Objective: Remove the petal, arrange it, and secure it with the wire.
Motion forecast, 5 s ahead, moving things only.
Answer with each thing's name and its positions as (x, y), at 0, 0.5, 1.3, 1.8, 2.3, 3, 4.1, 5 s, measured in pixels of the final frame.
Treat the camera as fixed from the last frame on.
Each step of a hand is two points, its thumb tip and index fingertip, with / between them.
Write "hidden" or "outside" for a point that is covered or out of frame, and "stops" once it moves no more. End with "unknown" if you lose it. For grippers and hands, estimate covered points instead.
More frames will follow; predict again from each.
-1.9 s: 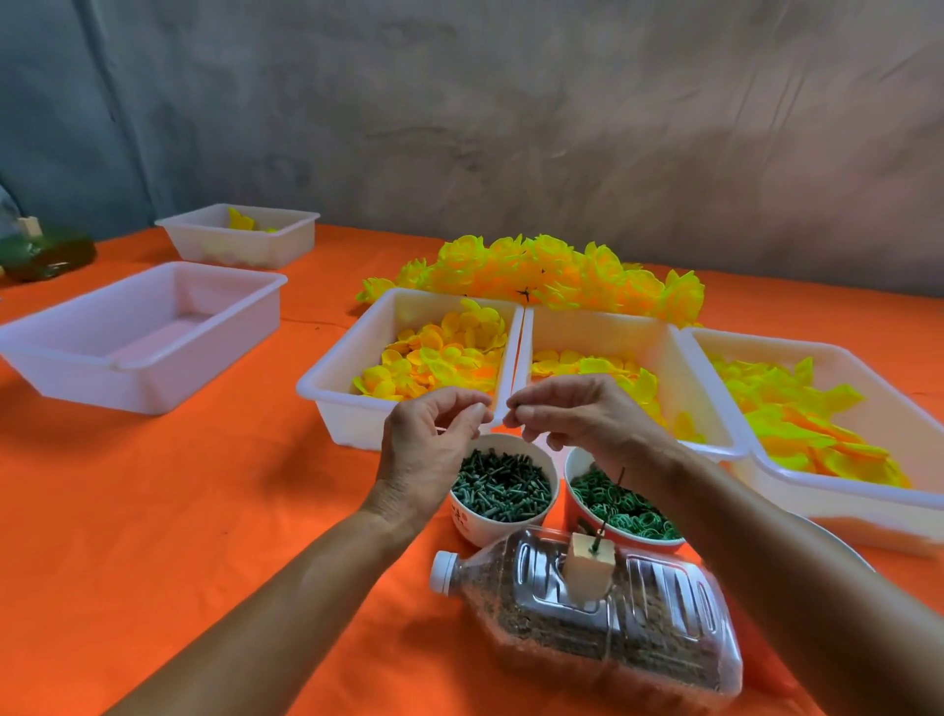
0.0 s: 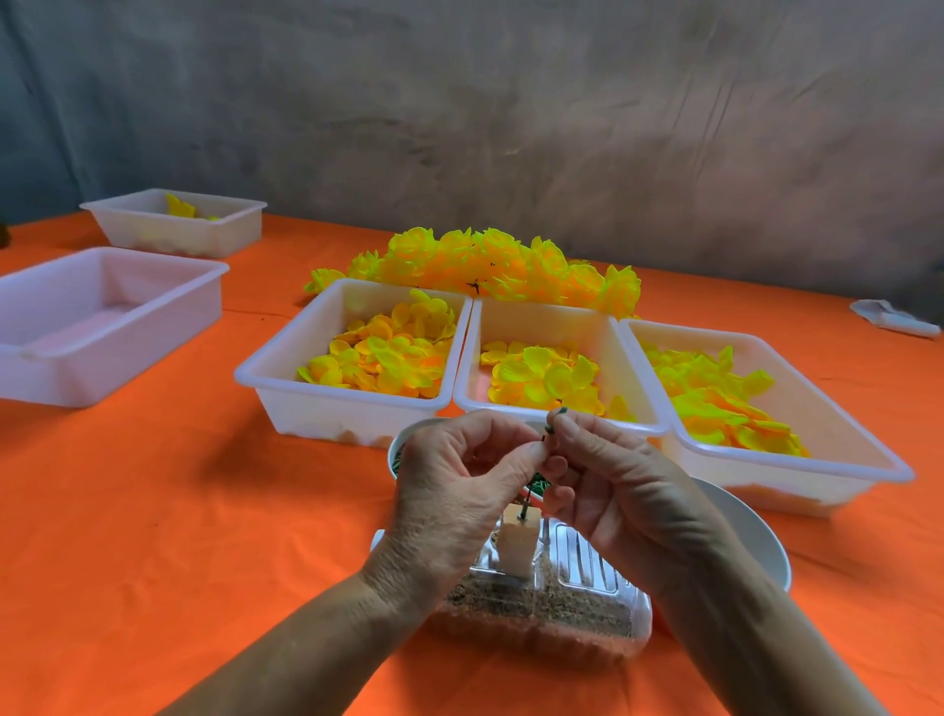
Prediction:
yellow four-lobed fabric petal: hidden hidden hidden hidden hidden (430, 333) (571, 346) (558, 405)
small dark green plastic tube: (553, 421) (542, 446) (527, 482) (528, 485) (528, 482) (528, 480) (534, 496) (534, 496)

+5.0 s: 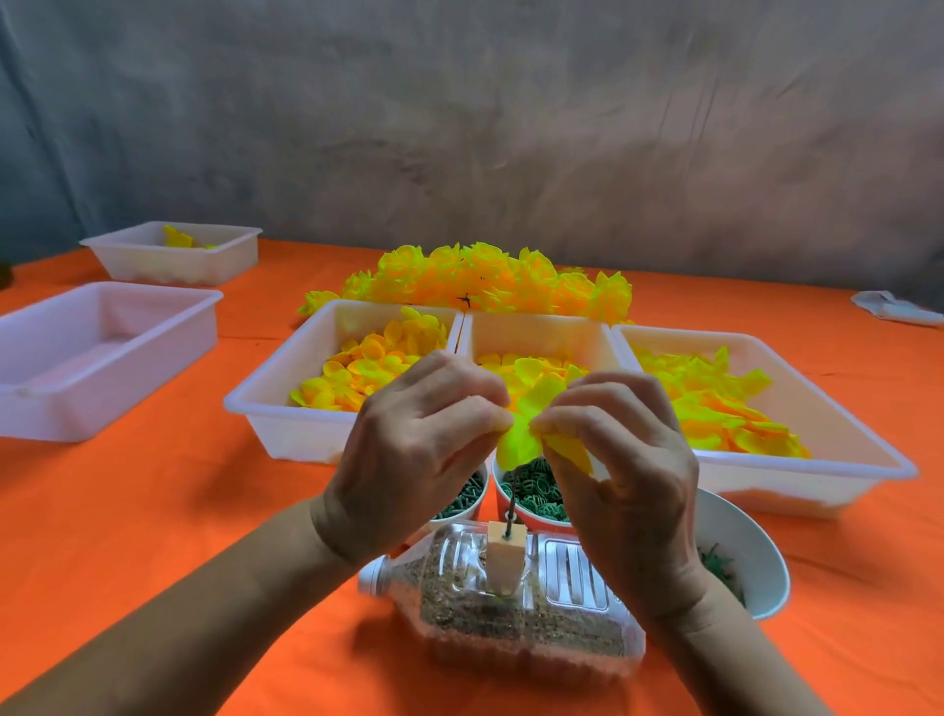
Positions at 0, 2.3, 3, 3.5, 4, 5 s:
yellow four-lobed fabric petal: (533, 421) (516, 498) (515, 496) (522, 429) (559, 402) (613, 342)
left hand: (505, 399)/(493, 409) (477, 498)/(484, 488) (502, 493)/(488, 461) (504, 447)/(492, 394) (531, 415)/(533, 347) (573, 259)/(568, 312)
right hand: (535, 416)/(541, 422) (543, 498)/(534, 489) (523, 507)/(534, 461) (550, 449)/(538, 406) (598, 380)/(569, 362) (601, 363)/(587, 355)

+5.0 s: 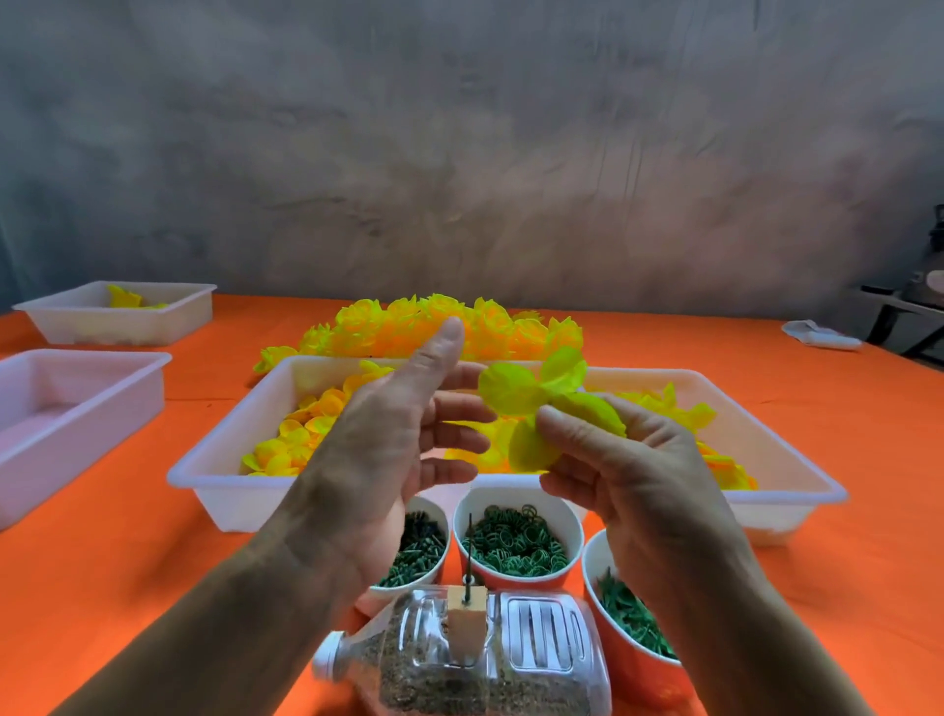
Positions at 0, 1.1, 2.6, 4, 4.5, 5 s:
yellow four-lobed fabric petal: (547, 404) (518, 415) (478, 476) hidden hidden (474, 563)
left hand: (499, 336)/(505, 376) (485, 382)/(493, 399) (463, 466)/(463, 457) unknown
right hand: (537, 426)/(525, 417) (527, 456)/(536, 420) (481, 480)/(477, 463) unknown

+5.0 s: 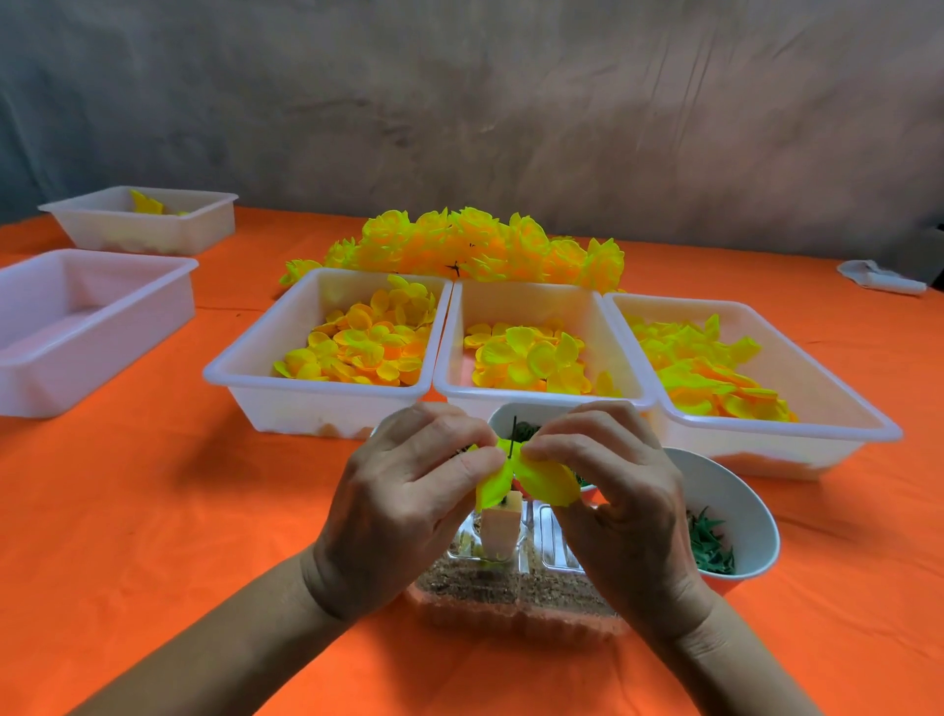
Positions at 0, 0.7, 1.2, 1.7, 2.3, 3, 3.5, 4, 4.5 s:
yellow four-lobed fabric petal: (515, 466) (511, 496) (514, 498) stops
small green plastic ring piece: hidden hidden hidden hidden hidden (559, 407) (534, 399) (515, 412) (514, 416)
left hand: (492, 438)/(492, 444) (480, 460)/(481, 469) (540, 472)/(512, 463) (518, 481)/(508, 482) (523, 477)/(509, 484) stops
right hand: (529, 450)/(530, 448) (522, 477)/(521, 482) (580, 481)/(541, 477) (561, 436)/(547, 429) (529, 425)/(538, 433) (575, 425)/(567, 399) (533, 427)/(534, 396) (516, 444)/(520, 401) (510, 449)/(512, 418)

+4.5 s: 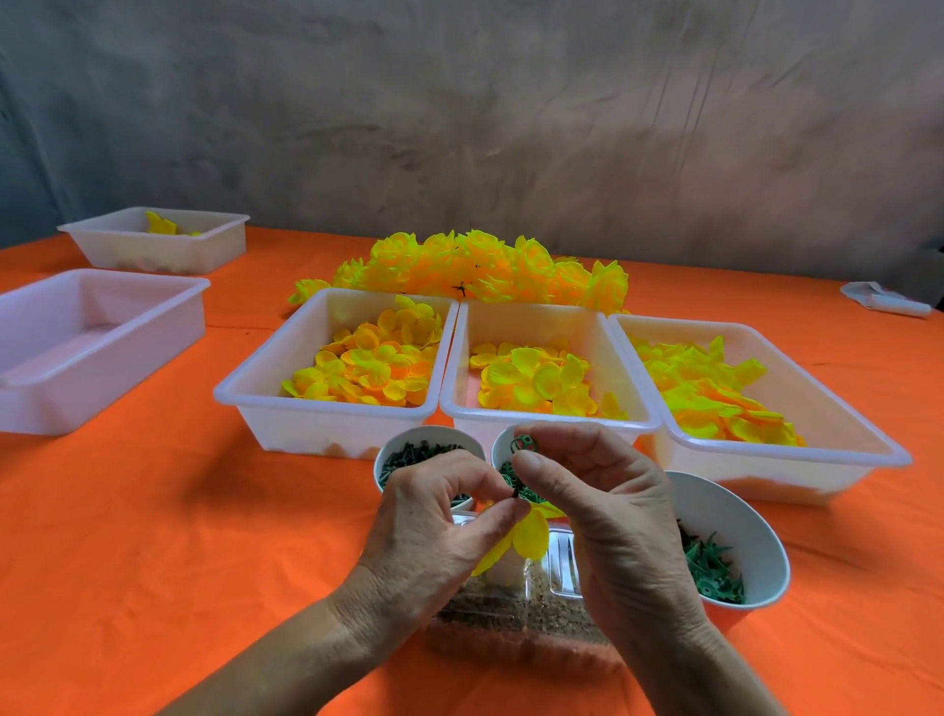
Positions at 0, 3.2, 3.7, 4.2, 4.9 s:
small green plastic ring piece: (522, 441) hidden hidden (519, 482) (517, 485)
left hand: (530, 497)/(515, 502) (527, 497)/(521, 500) (525, 495)/(516, 498) (535, 501)/(517, 490) (519, 494)/(516, 480)

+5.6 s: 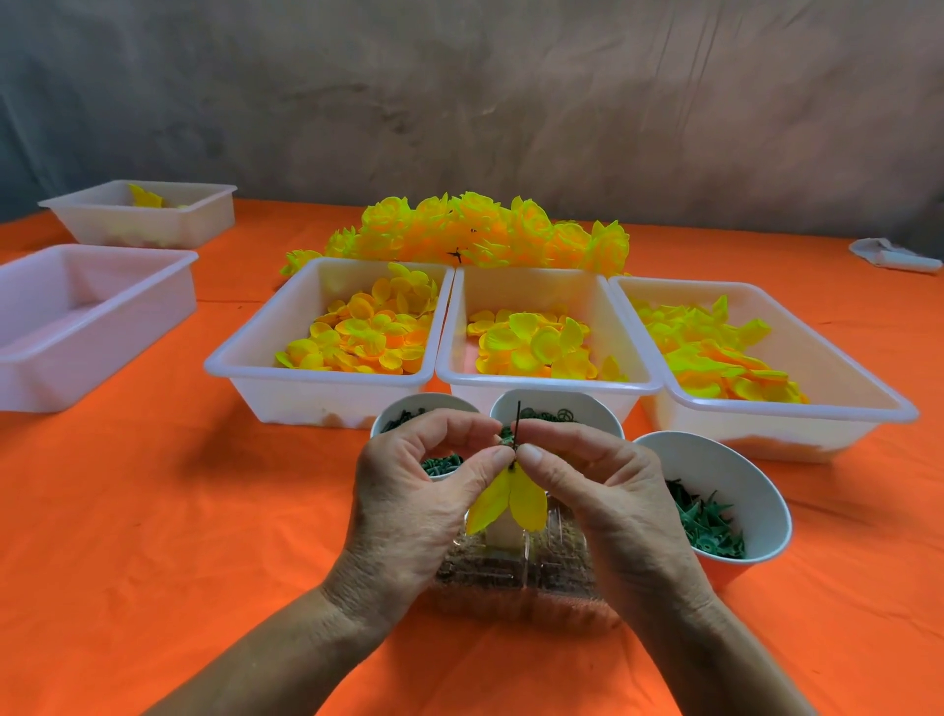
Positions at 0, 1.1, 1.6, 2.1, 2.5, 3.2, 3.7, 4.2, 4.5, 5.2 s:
small green plastic ring piece: (510, 440) (513, 444) (506, 433) (508, 428) (513, 405) (517, 406) (517, 413) (515, 441) (512, 451) (510, 458)
left hand: (517, 453)/(504, 427) (521, 464)/(496, 428) (520, 468)/(505, 428) (515, 469)/(501, 429) (517, 473)/(498, 432) (519, 473)/(501, 437) (516, 472)/(500, 435) (504, 463)/(503, 435) (512, 454)/(513, 441) (513, 457)/(510, 453)
right hand: (524, 461)/(511, 424) (501, 458)/(502, 435) (514, 451)/(503, 415) (509, 448)/(513, 415) (506, 430)/(510, 402) (522, 428)/(512, 398) (518, 431)/(515, 409) (505, 466)/(513, 434) (515, 472)/(509, 450) (507, 463)/(512, 454)

